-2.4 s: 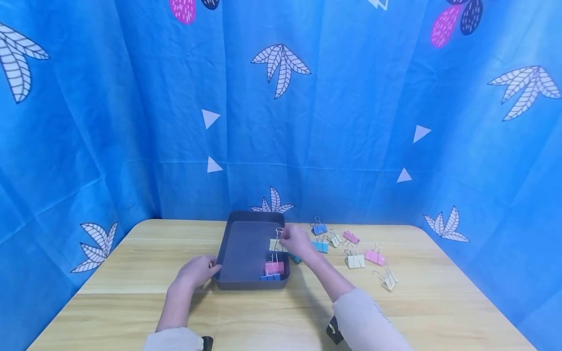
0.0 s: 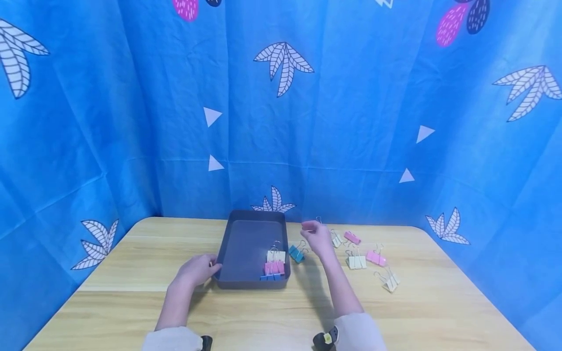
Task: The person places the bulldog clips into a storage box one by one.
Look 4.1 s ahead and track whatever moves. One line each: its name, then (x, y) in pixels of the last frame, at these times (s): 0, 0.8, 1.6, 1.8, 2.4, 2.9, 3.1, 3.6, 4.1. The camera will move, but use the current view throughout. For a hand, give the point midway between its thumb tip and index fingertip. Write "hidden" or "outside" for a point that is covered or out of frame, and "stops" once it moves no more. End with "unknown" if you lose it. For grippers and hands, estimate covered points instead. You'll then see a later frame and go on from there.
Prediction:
right hand: (298, 228) (304, 239) (298, 252) (297, 252) (298, 252) (300, 253) (300, 252) (304, 250) (304, 247)

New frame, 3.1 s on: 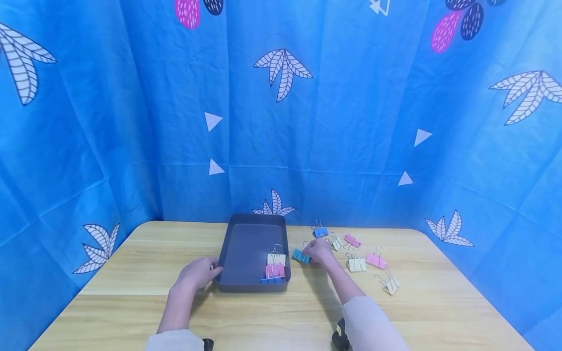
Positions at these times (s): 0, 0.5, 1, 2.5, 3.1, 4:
teal bulldog clip: (301, 256) (305, 254) (304, 252) (289, 244) (274, 251) (257, 261)
right hand: (300, 255) (304, 252) (304, 250) (287, 241) (272, 248) (255, 259)

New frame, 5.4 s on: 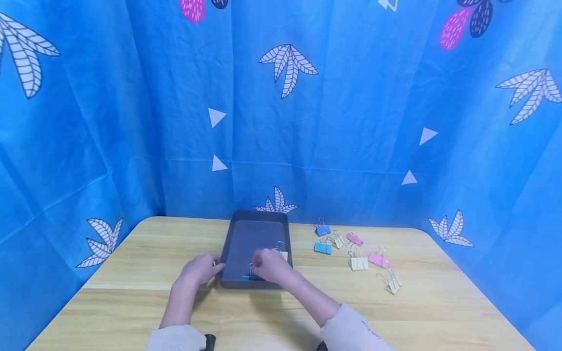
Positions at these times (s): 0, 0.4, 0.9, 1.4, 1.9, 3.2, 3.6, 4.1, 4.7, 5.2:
teal bulldog clip: (322, 249) (322, 249) (322, 249) (322, 249) (322, 249) (321, 248) (321, 249) (319, 248) (313, 246) (308, 243)
right hand: (249, 270) (250, 264) (266, 249) (294, 245) (315, 245) (322, 246) (323, 246) (320, 245) (313, 241) (307, 240)

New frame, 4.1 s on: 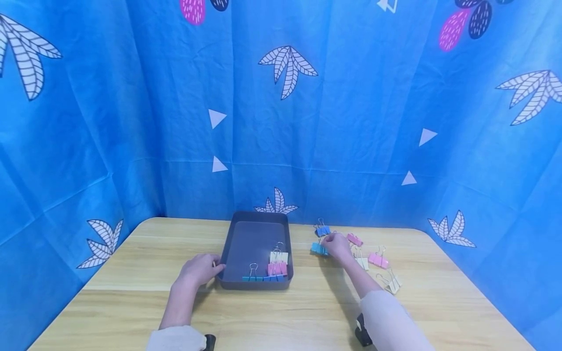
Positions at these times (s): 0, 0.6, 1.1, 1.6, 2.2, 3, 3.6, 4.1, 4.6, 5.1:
teal bulldog clip: (320, 249) (313, 246) (308, 244) (301, 244) (291, 244) (275, 249) (265, 253) (259, 258) (256, 269) (253, 272)
right hand: (320, 246) (313, 242) (307, 240) (300, 240) (290, 240) (273, 245) (263, 249) (258, 253) (255, 263) (255, 266)

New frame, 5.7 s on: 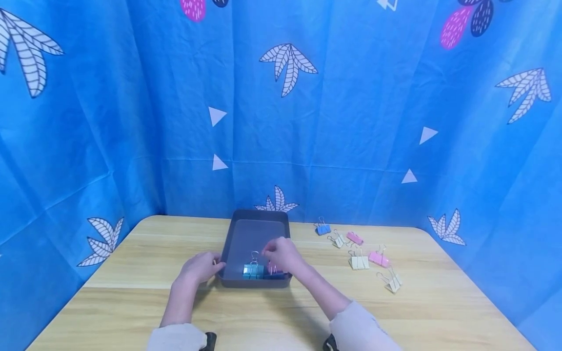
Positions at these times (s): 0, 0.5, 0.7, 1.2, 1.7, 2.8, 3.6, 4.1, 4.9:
right hand: (259, 256) (277, 242) (280, 239) (293, 232) (333, 218) (359, 245) (358, 259) (360, 261) (356, 257)

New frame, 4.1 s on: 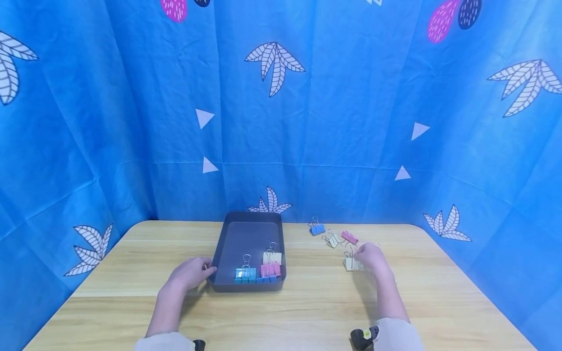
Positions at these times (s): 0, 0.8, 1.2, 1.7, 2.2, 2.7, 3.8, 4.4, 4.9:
pale yellow bulldog clip: (354, 263) (349, 263) (347, 261) (346, 260) (347, 258) (344, 256) (324, 249) (303, 244) (285, 244)
right hand: (354, 261) (349, 257) (346, 255) (345, 254) (345, 250) (342, 248) (323, 241) (302, 236) (284, 234)

